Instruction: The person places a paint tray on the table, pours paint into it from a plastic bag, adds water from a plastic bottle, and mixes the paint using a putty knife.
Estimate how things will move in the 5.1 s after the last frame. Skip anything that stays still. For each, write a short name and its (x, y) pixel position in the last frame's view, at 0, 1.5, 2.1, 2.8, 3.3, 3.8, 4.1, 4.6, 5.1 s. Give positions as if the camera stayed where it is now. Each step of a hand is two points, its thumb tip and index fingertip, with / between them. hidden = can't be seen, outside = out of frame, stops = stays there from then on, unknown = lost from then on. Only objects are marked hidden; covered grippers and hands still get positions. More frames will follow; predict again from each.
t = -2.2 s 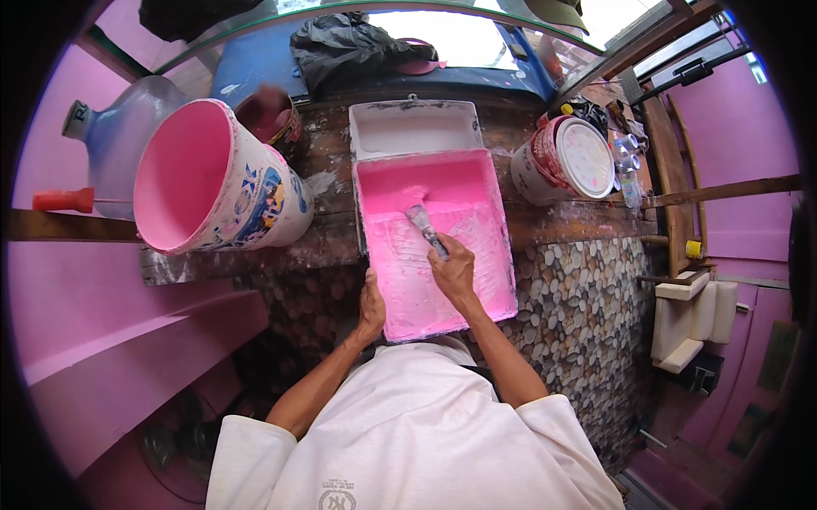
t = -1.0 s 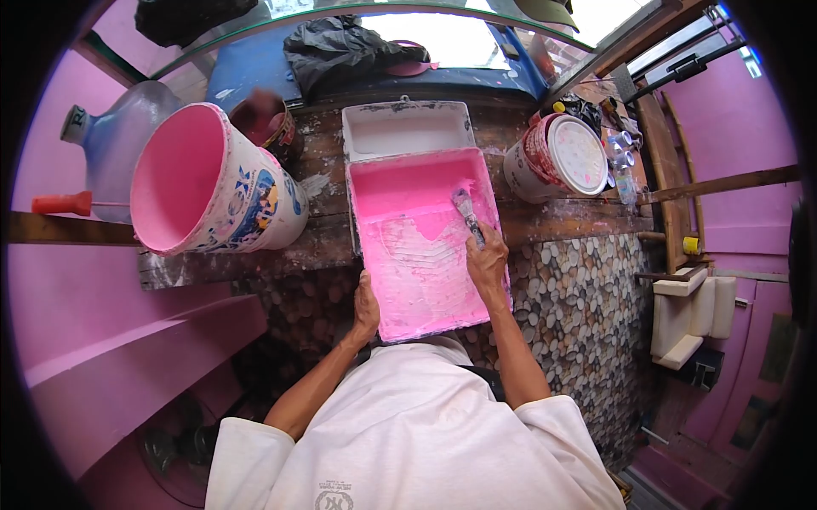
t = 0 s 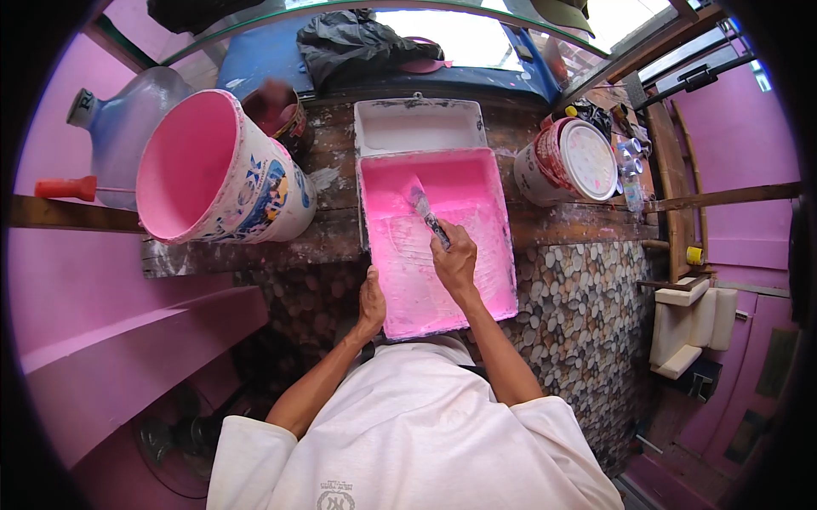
putty knife: (428, 214) (460, 215) (482, 216) (471, 211) (455, 213) (424, 216) (420, 214) (400, 217) (437, 220)
left hand: (368, 270)/(382, 267) (372, 271)/(385, 267) (368, 270)/(383, 268) (368, 268)/(375, 291) (354, 266)/(370, 288) (353, 264)/(366, 289) (353, 265)/(361, 290) (356, 265)/(366, 290) (357, 266)/(368, 289)
right hand: (436, 237)/(439, 220) (468, 238)/(473, 223) (487, 234)/(494, 222) (477, 227)/(482, 215) (458, 230)/(465, 217) (431, 235)/(435, 219) (427, 238)/(430, 220) (418, 241)/(419, 222) (447, 246)/(450, 228)

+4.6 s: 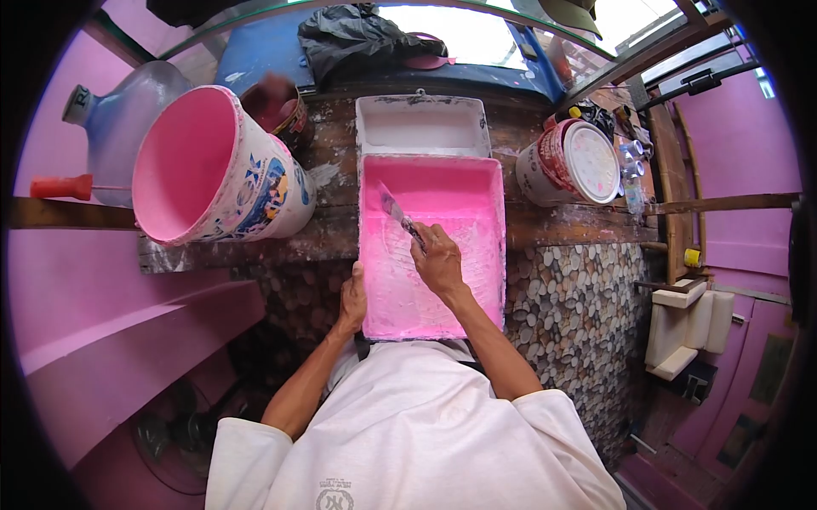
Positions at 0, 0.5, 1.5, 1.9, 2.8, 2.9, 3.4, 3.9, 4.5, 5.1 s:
putty knife: (401, 217) (439, 220) (448, 228) (436, 224) (433, 214) (459, 216) (480, 223) (465, 216) (454, 208) (448, 212)
left hand: (356, 264)/(365, 289) (357, 265)/(368, 288) (360, 265)/(384, 278) (361, 264)/(384, 259) (360, 260)/(392, 260) (360, 261)/(393, 261) (378, 297)/(391, 296) (381, 290)/(399, 292) (390, 288)/(407, 292) (390, 289)/(408, 292)
right hand: (419, 241)/(420, 222) (448, 246)/(452, 229) (459, 246)/(462, 232) (445, 241)/(448, 228) (445, 239)/(448, 225) (468, 240)/(472, 226) (483, 243)/(488, 231) (477, 233)/(480, 220) (460, 224)/(463, 212) (450, 227)/(453, 215)

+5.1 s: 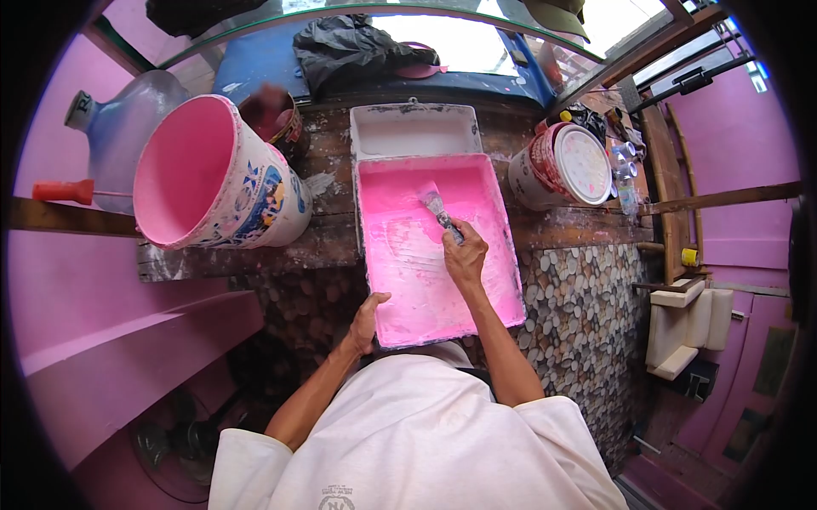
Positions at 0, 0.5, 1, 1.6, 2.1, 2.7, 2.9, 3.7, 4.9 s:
putty knife: (442, 217) (426, 215) (410, 220) (432, 222) (434, 221) (460, 225) (455, 228) (479, 218) (419, 217)
right hand: (443, 232)/(446, 220) (431, 234)/(434, 221) (419, 236)/(421, 223) (434, 240)/(437, 228) (446, 239)/(448, 228) (467, 244)/(469, 231) (469, 243)/(472, 232) (489, 228)/(495, 218) (425, 237)/(428, 223)

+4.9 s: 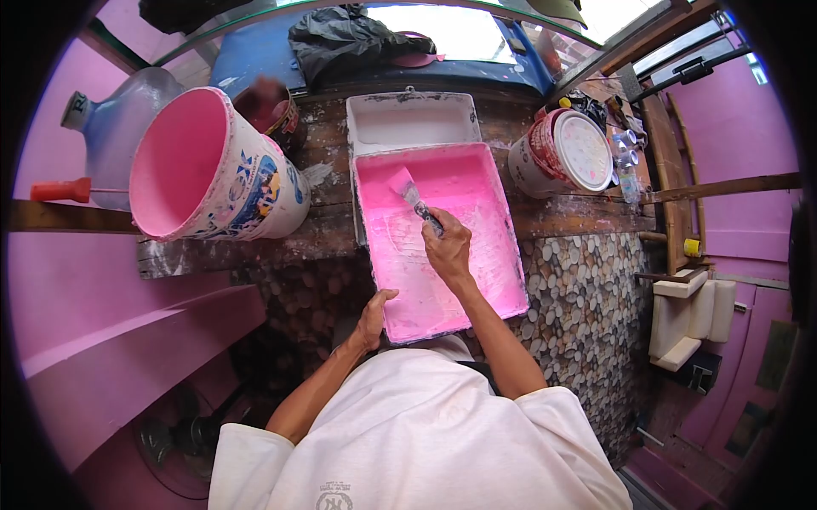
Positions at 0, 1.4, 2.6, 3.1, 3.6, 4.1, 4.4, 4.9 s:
putty knife: (417, 204) (393, 205) (469, 223) (480, 220) (468, 247) (476, 271) (457, 242) (462, 217)
right hand: (424, 224)/(426, 210) (408, 237)/(407, 219) (475, 244)/(478, 233) (482, 250)/(490, 232) (474, 290)/(475, 263) (495, 295)/(493, 285) (474, 263)/(472, 255) (476, 236)/(473, 228)

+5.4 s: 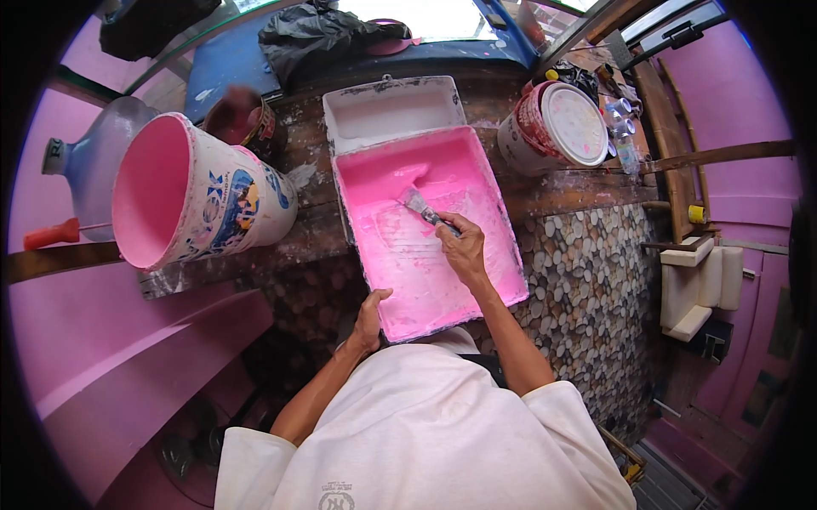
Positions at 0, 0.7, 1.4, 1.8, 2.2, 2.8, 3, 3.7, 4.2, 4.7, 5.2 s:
putty knife: (426, 213) (411, 206) (391, 206) (465, 194) (464, 195) (465, 186) (467, 192) (416, 200) (396, 207) (462, 206) (457, 214)
right hand: (441, 225)/(439, 217) (416, 223)/(417, 212) (409, 221)/(408, 205) (470, 216)/(474, 202) (477, 210)/(480, 198) (478, 208)/(479, 192) (477, 206)/(478, 192) (428, 221)/(430, 208) (415, 225)/(414, 209) (469, 227)/(472, 214) (461, 244)/(472, 228)

